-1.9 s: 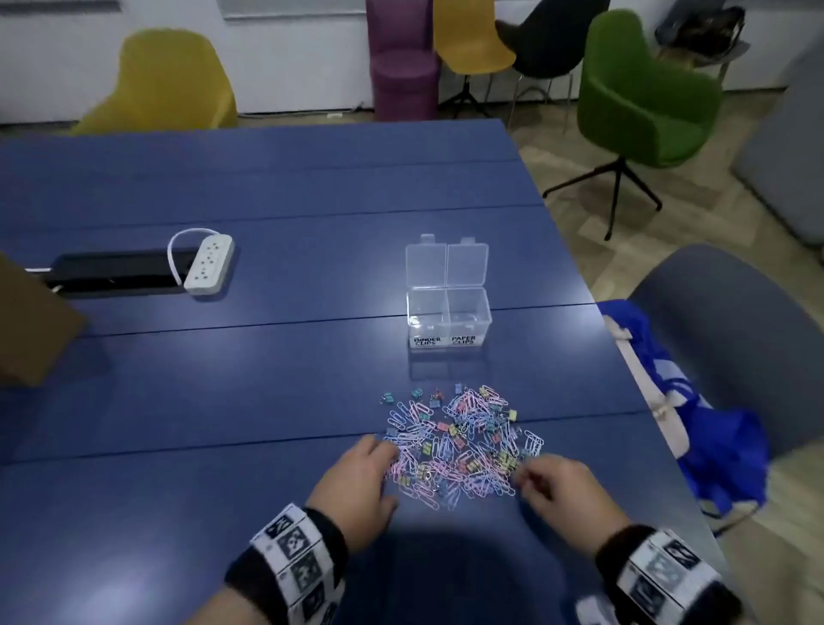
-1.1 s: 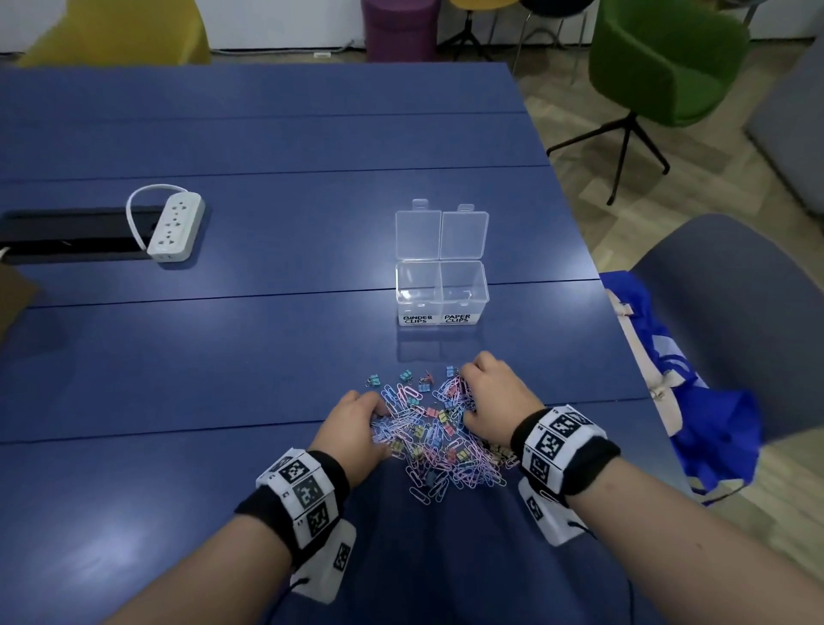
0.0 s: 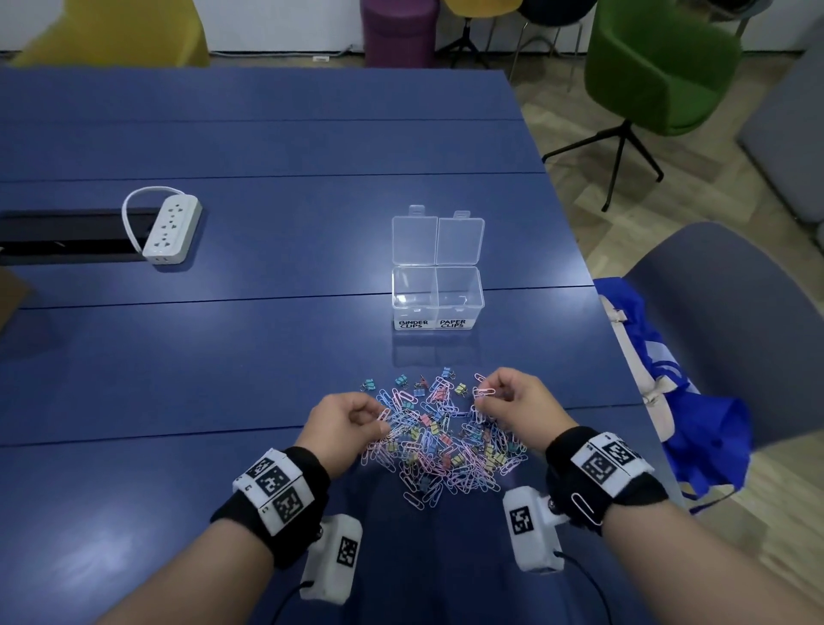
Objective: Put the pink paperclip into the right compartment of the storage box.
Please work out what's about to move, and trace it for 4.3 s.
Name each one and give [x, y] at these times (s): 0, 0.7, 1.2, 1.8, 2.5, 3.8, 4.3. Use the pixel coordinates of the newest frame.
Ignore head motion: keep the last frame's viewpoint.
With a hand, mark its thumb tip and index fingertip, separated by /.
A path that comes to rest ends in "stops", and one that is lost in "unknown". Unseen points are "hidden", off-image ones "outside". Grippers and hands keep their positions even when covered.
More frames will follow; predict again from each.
bunch of pink and blue paperclips: [384, 416] hidden hidden hidden [381, 396] hidden hidden
bunch of pink paperclips: [485, 389] [499, 409] hidden hidden hidden [514, 442] hidden
left hand: [388, 425]/[383, 417] [372, 394]/[383, 413] [387, 432]/[406, 404] [403, 410]/[401, 411] [383, 393]/[396, 397] [457, 483]/[441, 472] [483, 494]/[453, 456]
right hand: [474, 402]/[482, 400] [494, 389]/[487, 393] [493, 417]/[502, 412] [504, 401]/[501, 427] [467, 418]/[471, 421] [509, 435]/[526, 444] [477, 488]/[490, 453]

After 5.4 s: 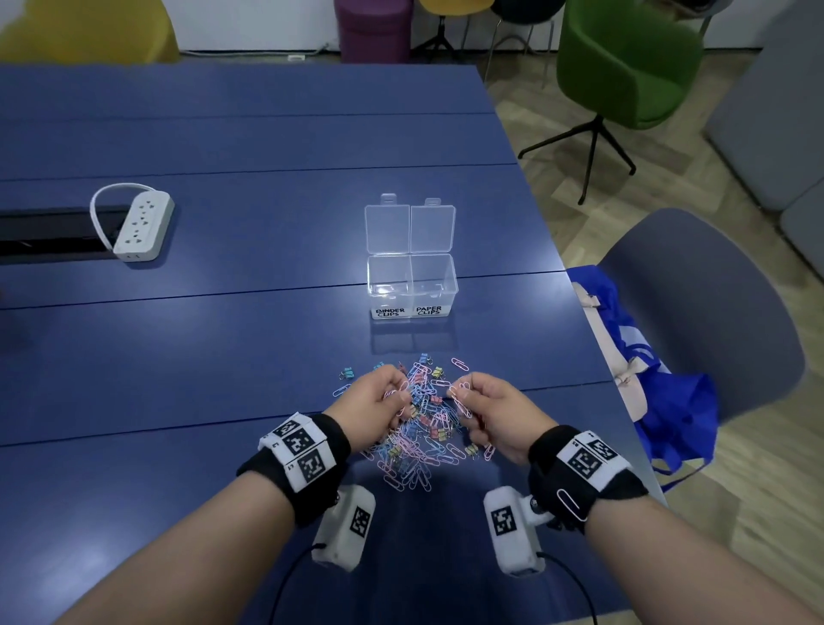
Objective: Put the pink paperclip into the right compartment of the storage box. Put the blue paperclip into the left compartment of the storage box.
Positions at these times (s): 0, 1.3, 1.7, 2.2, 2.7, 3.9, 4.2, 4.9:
bunch of pink and blue paperclips: [398, 389] [413, 278] [422, 280] [432, 307] stops
bunch of pink paperclips: [461, 394] [433, 305] [433, 305] [433, 305] [433, 305] [433, 305] [433, 305] hidden
left hand: [405, 392]/[407, 395] [421, 249]/[425, 258] [422, 233]/[429, 254] [437, 263]/[437, 283] [382, 422]/[386, 406] [373, 391]/[382, 395] [383, 406]/[387, 401] [421, 482]/[411, 433]
right hand: [453, 390]/[454, 398] [452, 264]/[422, 234] [456, 284]/[451, 270] [465, 295]/[464, 284] [470, 418]/[441, 397] [462, 402]/[440, 397] [468, 397]/[460, 397] [437, 466]/[458, 435]

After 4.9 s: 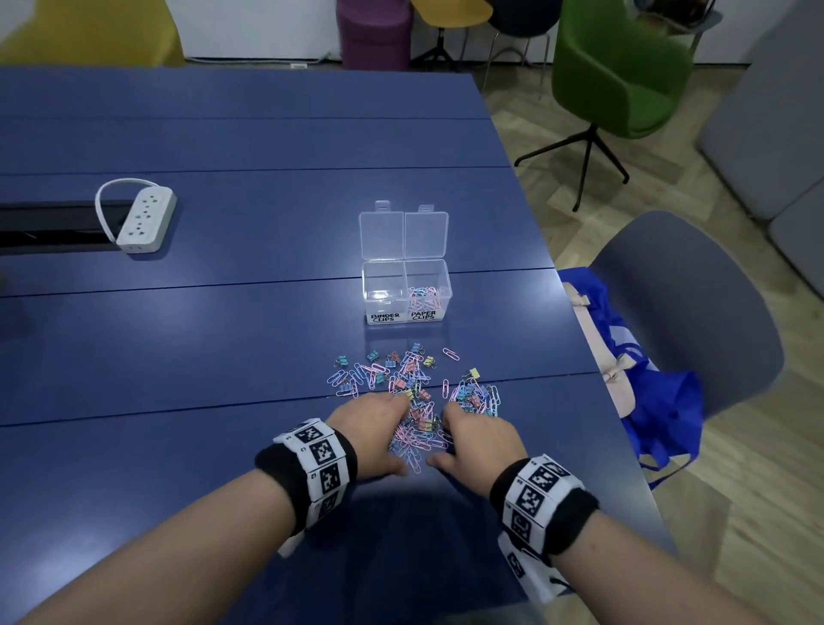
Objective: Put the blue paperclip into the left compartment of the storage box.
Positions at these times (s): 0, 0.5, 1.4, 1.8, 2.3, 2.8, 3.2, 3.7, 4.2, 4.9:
bunch of pink and blue paperclips: hidden hidden [341, 401] [326, 405] [308, 409] [307, 417] hidden hidden hidden [374, 371]
bunch of pink and blue paperclips: hidden hidden [446, 394] hidden hidden hidden [431, 372] [448, 371] [441, 386] [439, 301]
left hand: [411, 464]/[402, 418] [411, 431]/[410, 407] [338, 392]/[341, 387] [342, 383]/[336, 389] [317, 368]/[308, 387] [313, 417]/[304, 397] [333, 352]/[339, 370] [371, 394]/[366, 362] [367, 377]/[360, 379] [362, 377]/[362, 372]
right hand: [426, 448]/[447, 419] [437, 416]/[439, 416] [447, 388]/[446, 387] [386, 369]/[387, 382] [378, 402]/[376, 389] [389, 371]/[401, 378] [429, 381]/[442, 377] [454, 387]/[457, 378] [442, 388]/[446, 378] [442, 298]/[438, 306]

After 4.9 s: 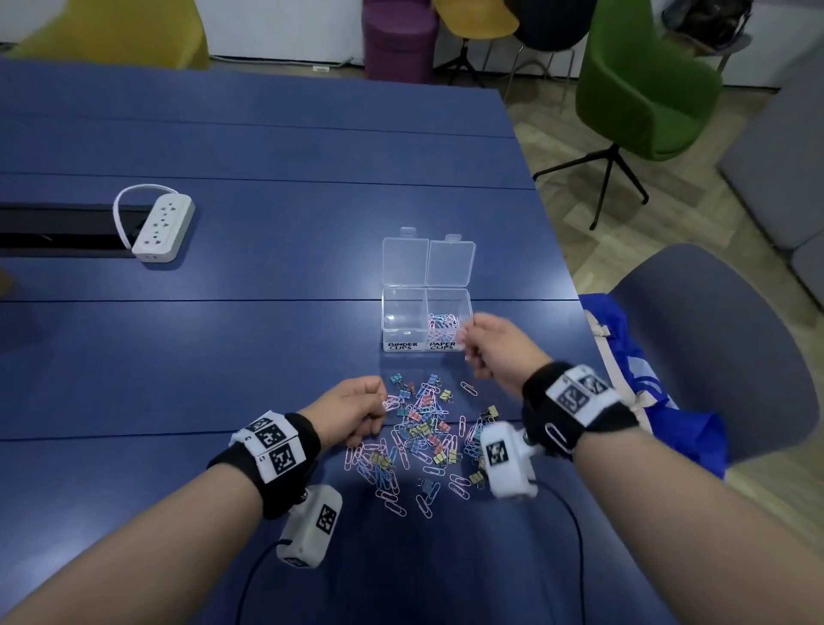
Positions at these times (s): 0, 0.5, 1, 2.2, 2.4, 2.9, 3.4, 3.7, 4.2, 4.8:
bunch of pink and blue paperclips: [389, 403] [415, 364] [444, 325] [444, 325] hidden hidden hidden hidden hidden hidden
bunch of pink and blue paperclips: [462, 336] [443, 320] hidden hidden hidden hidden hidden hidden hidden hidden
left hand: [376, 411]/[377, 407] [406, 365]/[405, 366] [455, 297]/[454, 307] [354, 474]/[385, 449] [365, 475]/[398, 462] [393, 490]/[402, 476] [388, 481]/[399, 480] [387, 476]/[401, 481] [403, 471]/[401, 477] [379, 481]/[354, 458]
right hand: [464, 332]/[461, 343] [462, 284]/[451, 287] [514, 325]/[501, 325] [506, 497]/[513, 506] [501, 491]/[505, 501] [502, 481]/[490, 478] [490, 492]/[476, 483] [494, 487]/[481, 483] [517, 454]/[508, 465] [432, 443]/[431, 449]

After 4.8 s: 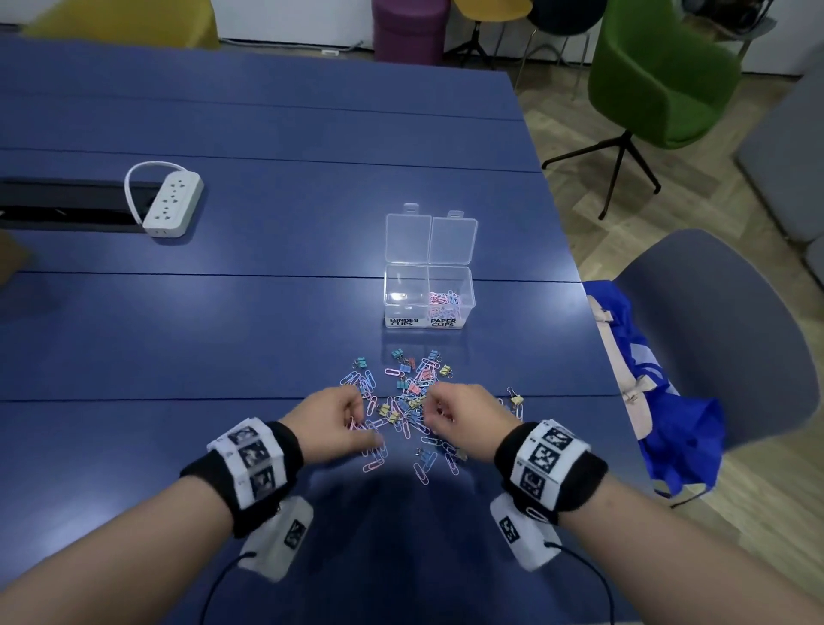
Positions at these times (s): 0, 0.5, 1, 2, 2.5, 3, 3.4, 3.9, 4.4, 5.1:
bunch of pink paperclips: [357, 424] hidden hidden [310, 414] hidden hidden hidden hidden hidden hidden
bunch of pink and blue paperclips: hidden hidden hidden hidden hidden hidden [416, 387] [417, 393] [449, 403] hidden
single pale paperclip: hidden hidden hidden [336, 604] [336, 604] [336, 604] [336, 604] [353, 604] hidden hidden
left hand: [378, 447]/[355, 425] [350, 450]/[357, 406] [369, 425]/[360, 424] [313, 403]/[323, 400] [349, 476]/[332, 465] [358, 553]/[363, 509] [358, 592]/[361, 541] [353, 602]/[357, 541] [370, 472]/[365, 476] [360, 364]/[341, 379]
right hand: [430, 413]/[429, 419] [368, 446]/[384, 417] [385, 426]/[381, 419] [401, 388]/[381, 400] [386, 406]/[378, 400] [406, 381]/[407, 385] [420, 396]/[421, 395] [425, 396]/[408, 393] [453, 388]/[449, 392] [444, 357]/[438, 362]

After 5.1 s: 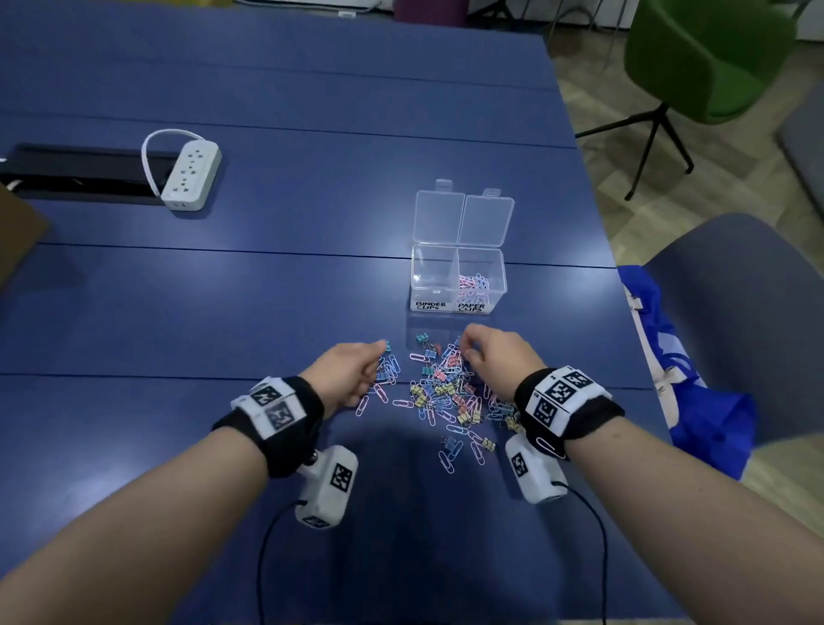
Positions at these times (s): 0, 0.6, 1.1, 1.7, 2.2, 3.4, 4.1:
bunch of pink paperclips: hidden hidden [447, 374] [432, 373] hidden [485, 378] [426, 372]
bunch of pink and blue paperclips: hidden hidden [498, 371] [499, 365] [539, 400] hidden hidden
left hand: [386, 350]/[367, 365] [447, 374]/[449, 357] [447, 375]/[443, 373] [440, 375]/[441, 379] [488, 395]/[481, 378] [491, 380]/[476, 380] [420, 375]/[422, 377]
right hand: [472, 345]/[465, 350] [475, 373]/[474, 371] [491, 379]/[495, 377] [495, 380]/[504, 373] [524, 388]/[533, 383] [515, 383]/[526, 392] [501, 396]/[501, 401]

